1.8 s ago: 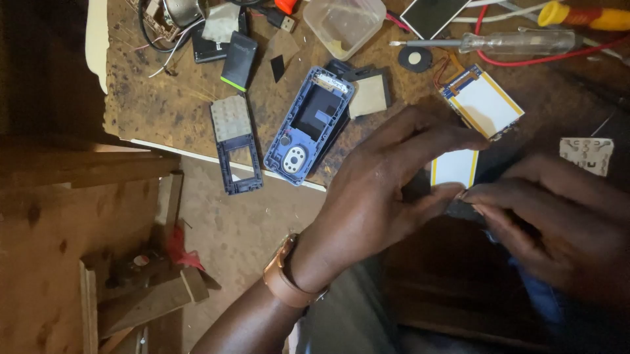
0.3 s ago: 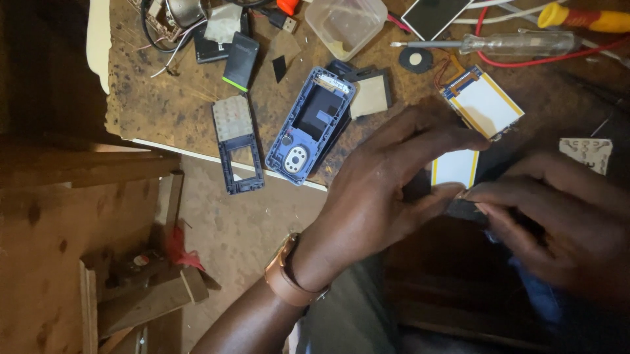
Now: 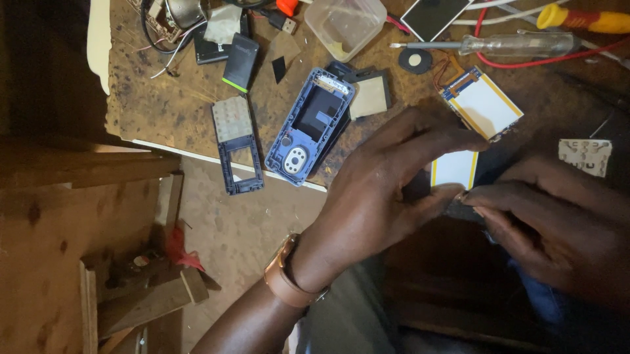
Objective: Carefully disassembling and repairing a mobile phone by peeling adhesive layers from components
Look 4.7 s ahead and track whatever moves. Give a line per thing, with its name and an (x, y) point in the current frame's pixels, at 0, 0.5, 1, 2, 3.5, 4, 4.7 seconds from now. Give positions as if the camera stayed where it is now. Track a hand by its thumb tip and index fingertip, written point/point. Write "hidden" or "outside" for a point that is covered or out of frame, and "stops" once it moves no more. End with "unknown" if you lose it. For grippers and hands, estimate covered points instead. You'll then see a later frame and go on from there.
white phone LCD panel with yellow adhesive strips: (454, 169) (454, 168) (454, 168) (424, 158) (443, 168) (444, 174) (445, 174)
left hand: (463, 186)/(479, 143) (465, 186)/(479, 140) (465, 184)/(481, 140) (445, 170)/(447, 137) (453, 184)/(470, 136) (441, 186)/(465, 126) (448, 186)/(470, 133)
right hand: (484, 208)/(463, 198) (485, 207)/(465, 197) (486, 203)/(466, 200) (522, 189)/(524, 188) (506, 213)/(495, 195) (473, 206)/(456, 192) (470, 200)/(451, 191)

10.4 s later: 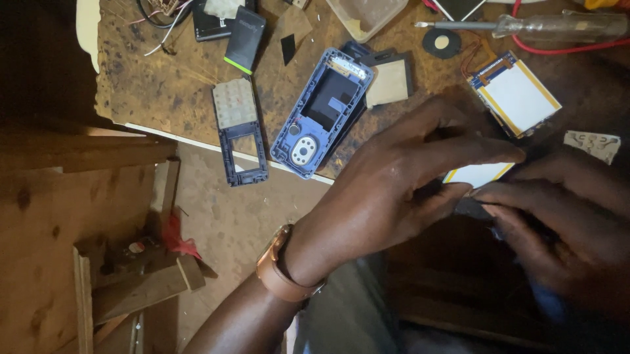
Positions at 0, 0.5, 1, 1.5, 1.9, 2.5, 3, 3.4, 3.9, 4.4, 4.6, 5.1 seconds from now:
white phone LCD panel with yellow adhesive strips: (477, 174) (477, 174) (477, 174) (476, 173) (477, 174) (476, 173) (477, 173) (477, 173) (477, 173) (458, 162) (458, 165) (460, 167)
left hand: (486, 188)/(514, 152) (488, 189)/(516, 150) (486, 186)/(516, 152) (486, 188)/(514, 152) (484, 189)/(512, 153) (485, 184)/(514, 152) (488, 187)/(514, 153) (486, 185)/(514, 153) (486, 185)/(514, 153) (476, 167)/(486, 152) (478, 189)/(504, 145) (469, 194)/(513, 132)
right hand: (491, 207)/(476, 194) (491, 206)/(471, 193) (489, 203)/(474, 192) (493, 205)/(476, 192) (492, 203)/(478, 191) (488, 202)/(474, 189) (490, 204)/(473, 188) (491, 201)/(477, 189) (494, 202)/(475, 193) (544, 196)/(531, 188) (525, 198)/(512, 181) (519, 200)/(510, 179)

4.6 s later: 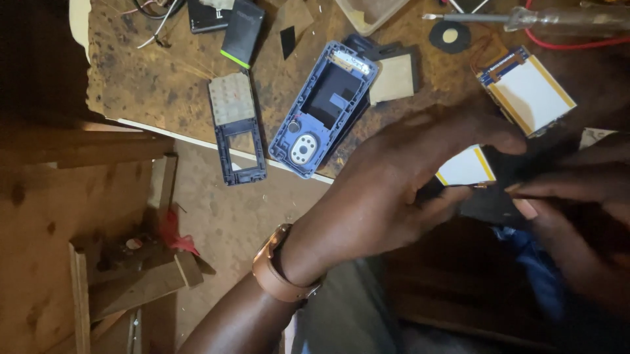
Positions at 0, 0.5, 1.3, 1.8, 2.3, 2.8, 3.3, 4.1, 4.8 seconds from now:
white phone LCD panel with yellow adhesive strips: (465, 167) (466, 170) (484, 207) (484, 201) stops
left hand: (485, 192)/(515, 148) (475, 197)/(525, 134) (492, 209)/(531, 172) (489, 208)/(531, 173) (485, 207)/(513, 182) (484, 203)/(514, 182) (489, 199)/(513, 190) (492, 201)/(507, 197) (491, 206)/(504, 199)
right hand: (532, 201)/(518, 183) (526, 203)/(516, 182) (512, 246)/(503, 221) (505, 234)/(493, 216) (500, 229)/(490, 215) (501, 231)/(489, 215) stops

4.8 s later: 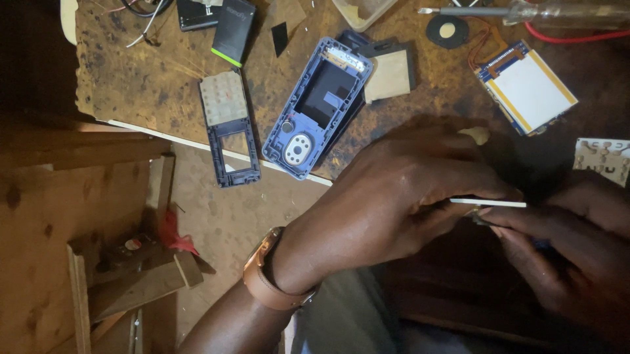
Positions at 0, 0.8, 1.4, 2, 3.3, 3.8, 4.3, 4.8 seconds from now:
white phone LCD panel with yellow adhesive strips: (488, 203) (477, 183) (477, 173) stops
left hand: (491, 206)/(505, 199) (472, 189)/(540, 154) (493, 196)/(508, 187) (487, 203)/(497, 176) (472, 196)/(499, 171) (471, 200)/(500, 173) (472, 196)/(498, 171) (470, 196)/(504, 173)
right hand: (500, 229)/(485, 214) (500, 231)/(483, 212) (526, 227)/(500, 209) (500, 230)/(483, 213) stops

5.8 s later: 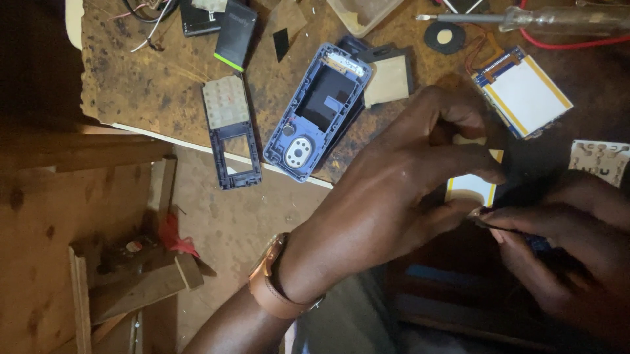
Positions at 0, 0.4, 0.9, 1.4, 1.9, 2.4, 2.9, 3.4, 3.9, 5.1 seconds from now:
right hand: (504, 233)/(492, 217) (496, 236)/(483, 217) (496, 233)/(479, 216) (498, 232)/(481, 215) (496, 229)/(483, 213) (495, 228)/(481, 218) (497, 231)/(482, 216) (495, 230)/(481, 214) (494, 233)/(477, 216) (495, 235)/(479, 220)

